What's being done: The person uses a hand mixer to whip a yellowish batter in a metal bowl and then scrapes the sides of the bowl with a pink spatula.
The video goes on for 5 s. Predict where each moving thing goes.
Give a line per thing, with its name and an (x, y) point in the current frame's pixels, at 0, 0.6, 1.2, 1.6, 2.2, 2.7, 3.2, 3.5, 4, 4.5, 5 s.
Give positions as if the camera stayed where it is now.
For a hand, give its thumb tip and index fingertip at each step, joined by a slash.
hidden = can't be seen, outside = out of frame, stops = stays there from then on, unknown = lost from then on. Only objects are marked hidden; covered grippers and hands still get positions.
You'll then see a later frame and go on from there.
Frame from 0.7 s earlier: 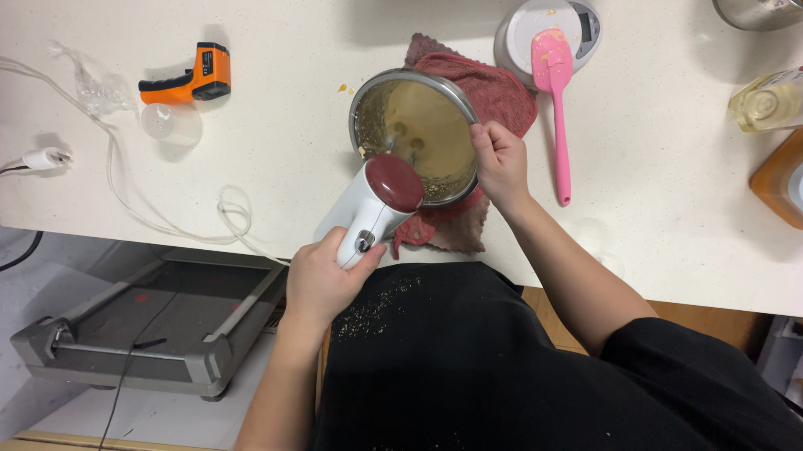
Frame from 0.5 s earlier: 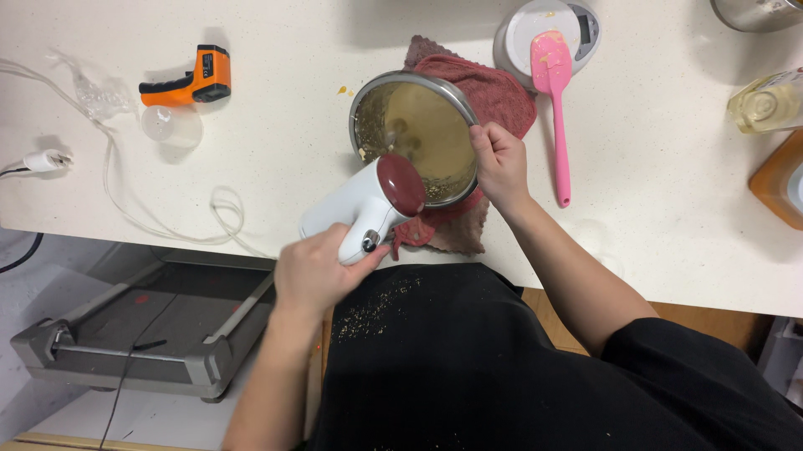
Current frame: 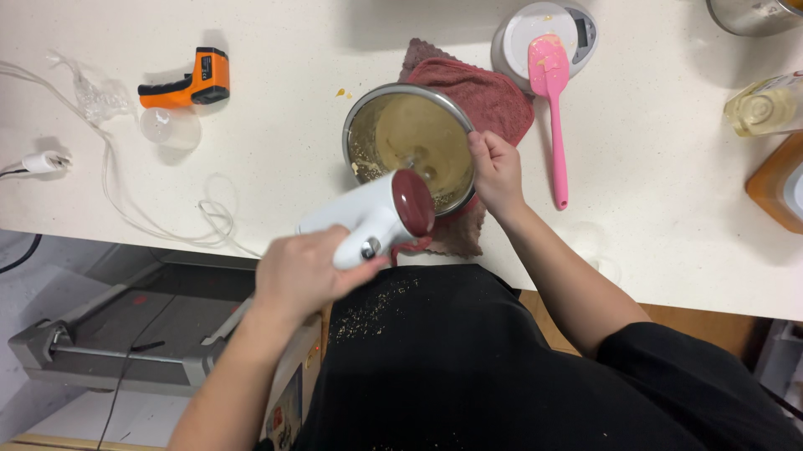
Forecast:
white and maroon hand mixer: (371, 218) (361, 178) (361, 180) (365, 214) (363, 187) (370, 188) (383, 207) (373, 212) (371, 216) (378, 217) (403, 199)
metal mixing bowl: (410, 150) (415, 142) (415, 143) (423, 148) (419, 150) (425, 150) (436, 152) (436, 151) (423, 156) (433, 141) (434, 140)
left hand: (385, 266)/(345, 251) (382, 228)/(336, 220) (385, 226)/(335, 220) (379, 250)/(341, 243) (378, 223)/(338, 227) (379, 217)/(341, 220) (388, 240)/(353, 227) (379, 242)/(344, 235) (379, 247)/(344, 249) (381, 243)/(349, 262) (418, 236)/(382, 227)
right hand: (474, 136)/(475, 162) (479, 131)/(479, 157) (483, 134)/(475, 158) (497, 131)/(476, 147) (493, 143)/(475, 158) (498, 142)/(476, 153) (513, 145)/(484, 147) (514, 147)/(485, 148) (496, 147)/(474, 157) (510, 130)/(481, 134) (511, 132)/(483, 133)

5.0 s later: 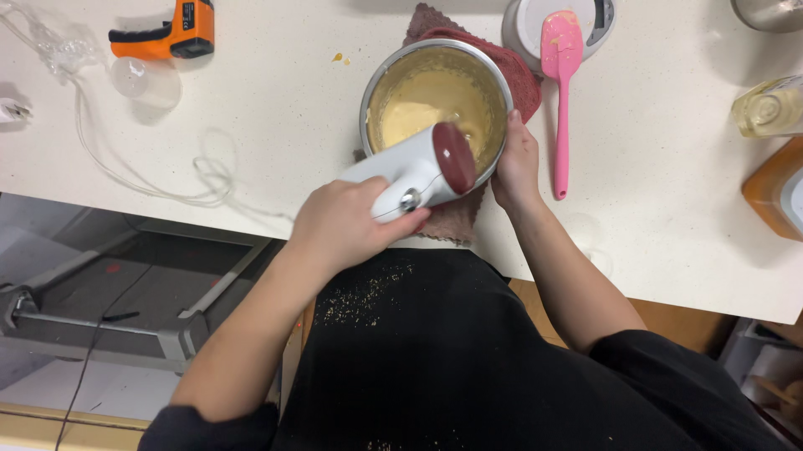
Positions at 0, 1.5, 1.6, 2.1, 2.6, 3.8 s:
white and maroon hand mixer: (412, 174) (416, 110) (404, 114) (376, 148) (432, 130) (383, 174)
metal mixing bowl: (437, 118) (429, 117) (429, 117) (433, 115) (438, 111) (421, 129)
left hand: (426, 214)/(386, 203) (413, 144)/(364, 144) (405, 137)/(361, 144) (384, 153)/(341, 173) (442, 150)/(396, 159) (314, 209)/(292, 190)
right hand: (517, 114)/(487, 114) (508, 127)/(478, 126) (506, 130)/(478, 127) (507, 133)/(479, 130) (511, 133)/(483, 130) (385, 146)/(396, 129)

